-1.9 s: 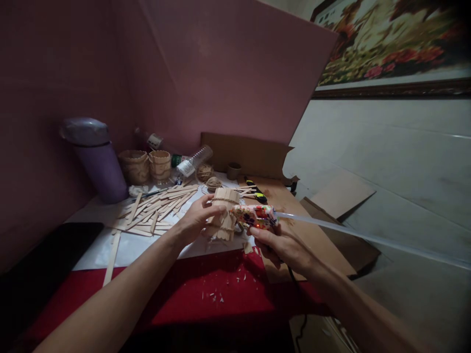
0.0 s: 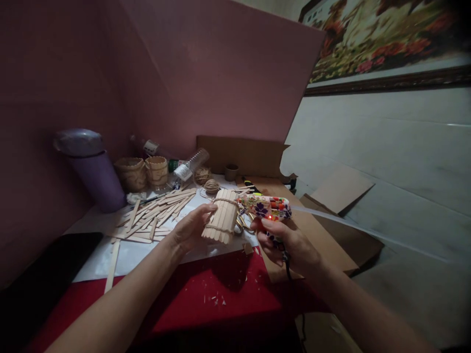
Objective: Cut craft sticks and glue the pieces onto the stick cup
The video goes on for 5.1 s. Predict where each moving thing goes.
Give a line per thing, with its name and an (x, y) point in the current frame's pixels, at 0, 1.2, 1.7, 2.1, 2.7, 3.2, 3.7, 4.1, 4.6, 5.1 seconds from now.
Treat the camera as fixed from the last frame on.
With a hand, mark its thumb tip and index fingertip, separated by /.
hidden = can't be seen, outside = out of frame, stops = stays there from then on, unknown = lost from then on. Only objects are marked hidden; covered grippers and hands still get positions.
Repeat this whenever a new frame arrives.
floral hot glue gun: (270, 209) (277, 208) (290, 209) (283, 215) (288, 220) stops
left hand: (219, 207)/(231, 208) (225, 213)/(231, 205) (214, 205)/(218, 200) (219, 206)/(219, 200) (226, 209)/(221, 196) (228, 210)/(218, 195) (223, 208)/(220, 195) (224, 209)/(220, 195) (225, 211)/(222, 196) (224, 210)/(225, 199)
right hand: (262, 219)/(253, 228) (268, 220)/(258, 227) (282, 213)/(285, 216) (284, 218)/(284, 215) (225, 219)/(224, 220) (224, 217)/(225, 223) (226, 211)/(229, 217) (223, 212)/(229, 219) (225, 213)/(233, 221) (234, 216)/(226, 208)

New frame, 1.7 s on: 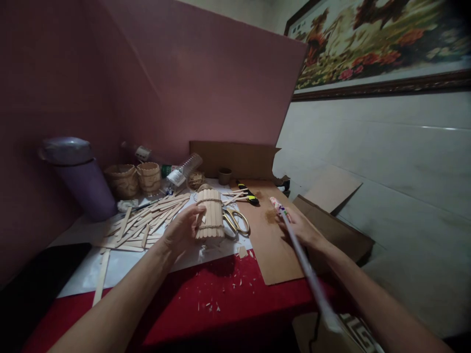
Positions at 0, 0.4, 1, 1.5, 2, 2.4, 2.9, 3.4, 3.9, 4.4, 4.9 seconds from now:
craft stick cup with twine bands: (210, 214) (211, 215) (213, 214) (211, 212) (211, 213) (211, 215) (214, 217) (216, 220) (218, 222) (216, 218) (209, 214)
floral hot glue gun: (281, 211) (276, 217) (280, 221) stops
left hand: (207, 209)/(211, 204) (211, 211)/(212, 205) (218, 213)/(214, 200) (219, 215)/(211, 200) (215, 213)/(212, 199) (216, 214)/(213, 200) (217, 215)/(214, 200) (217, 214)/(218, 203) (219, 217)/(218, 204) (213, 212)/(217, 201) (203, 206)/(219, 201)
right hand: (274, 215)/(278, 218) (276, 220)/(278, 217) (218, 223)/(216, 225) (217, 221)/(217, 227) (218, 215)/(222, 221) (215, 216)/(221, 223) (217, 218)/(226, 225) (226, 220)/(219, 213) (227, 219)/(219, 214) (238, 208)/(232, 206) (225, 209)/(217, 209)

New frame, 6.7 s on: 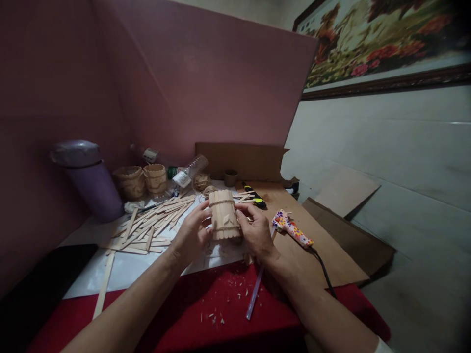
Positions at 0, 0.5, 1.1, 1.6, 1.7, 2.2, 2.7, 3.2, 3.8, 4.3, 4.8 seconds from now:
craft stick cup with twine bands: (224, 216) (220, 222) (220, 222) (219, 221) (220, 221) (221, 224) (221, 223) (220, 222) (222, 222) (223, 228) (223, 229)
left hand: (217, 212)/(216, 201) (224, 217)/(218, 206) (223, 216)/(218, 208) (221, 215)/(216, 208) (221, 215)/(216, 208) (226, 218)/(219, 208) (224, 217)/(218, 208) (222, 217)/(219, 208) (222, 217)/(221, 209) (229, 223)/(222, 210) (229, 223)/(223, 209)
right hand: (238, 210)/(233, 207) (236, 218)/(232, 220) (235, 218)/(231, 219) (246, 210)/(242, 212) (248, 209)/(245, 210) (233, 227)/(223, 218) (235, 227)/(223, 215) (234, 227)/(223, 216) (235, 224)/(225, 215) (232, 220)/(232, 223) (231, 222)/(234, 225)

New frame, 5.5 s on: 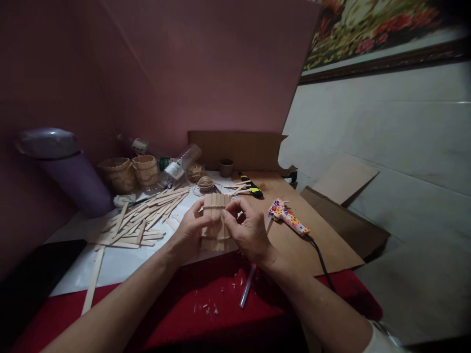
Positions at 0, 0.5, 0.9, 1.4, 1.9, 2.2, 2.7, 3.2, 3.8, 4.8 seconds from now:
craft stick cup with twine bands: (216, 222) (216, 221) (215, 221) (214, 218) (214, 219) (214, 221) (214, 220) (211, 214) (208, 211) (188, 201)
left hand: (222, 215)/(216, 201) (222, 215)/(216, 200) (221, 215)/(215, 200) (221, 215)/(214, 200) (220, 212)/(214, 200) (220, 214)/(214, 199) (219, 213)/(213, 199) (210, 210)/(213, 201) (202, 202)/(210, 195) (188, 190)/(164, 177)
right hand: (224, 212)/(226, 216) (225, 213)/(226, 216) (225, 214)/(223, 216) (224, 215)/(222, 216) (231, 207)/(228, 207) (224, 213)/(221, 214) (230, 209)/(228, 208) (267, 191)/(268, 195) (276, 183)/(266, 186) (242, 191)/(245, 207)

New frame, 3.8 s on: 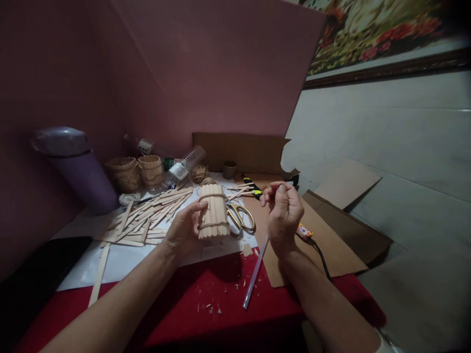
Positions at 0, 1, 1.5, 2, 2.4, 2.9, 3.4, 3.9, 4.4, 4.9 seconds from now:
craft stick cup with twine bands: (213, 211) (191, 206) stops
left hand: (208, 202)/(215, 195) (193, 190)/(170, 177) (177, 185)/(169, 185) (221, 230)/(223, 236) (223, 245)/(224, 245) (221, 240)/(221, 243) (226, 216)/(214, 219) (234, 219)/(221, 224) (221, 209)/(212, 215) (226, 215)/(222, 216)
right hand: (281, 185)/(271, 188) (246, 192)/(249, 208) (246, 192)/(248, 210) (242, 199)/(239, 208) (242, 197)/(244, 206) (243, 196)/(244, 211) (232, 206)/(228, 219) (228, 209)/(230, 217) (228, 209)/(228, 219) (223, 215)/(227, 221)

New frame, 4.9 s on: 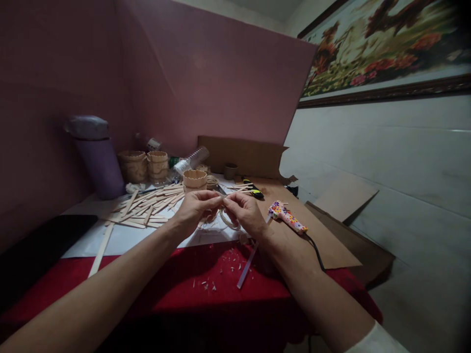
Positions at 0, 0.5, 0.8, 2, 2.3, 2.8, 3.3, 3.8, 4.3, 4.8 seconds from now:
gold-handled scissors: (227, 211) (227, 205) (231, 203) (221, 202) (219, 203) stops
small craft stick piece: (223, 198) (214, 190) (212, 190) (203, 178) (202, 177) (203, 176) (204, 175) (204, 176) stops
left hand: (225, 197)/(221, 201) (221, 193)/(214, 194) (217, 193)/(211, 193) (208, 177)/(202, 182) (206, 177)/(201, 181) (208, 176)/(203, 183) (209, 179)/(202, 186) stops
right hand: (223, 198)/(225, 207) (231, 211)/(233, 207) (225, 201)/(234, 205) (215, 203)/(211, 205) (218, 204)/(211, 204) (215, 205)/(212, 208) (222, 202)/(213, 210) (221, 204)/(213, 210) (224, 202)/(213, 211) (232, 201)/(219, 215)

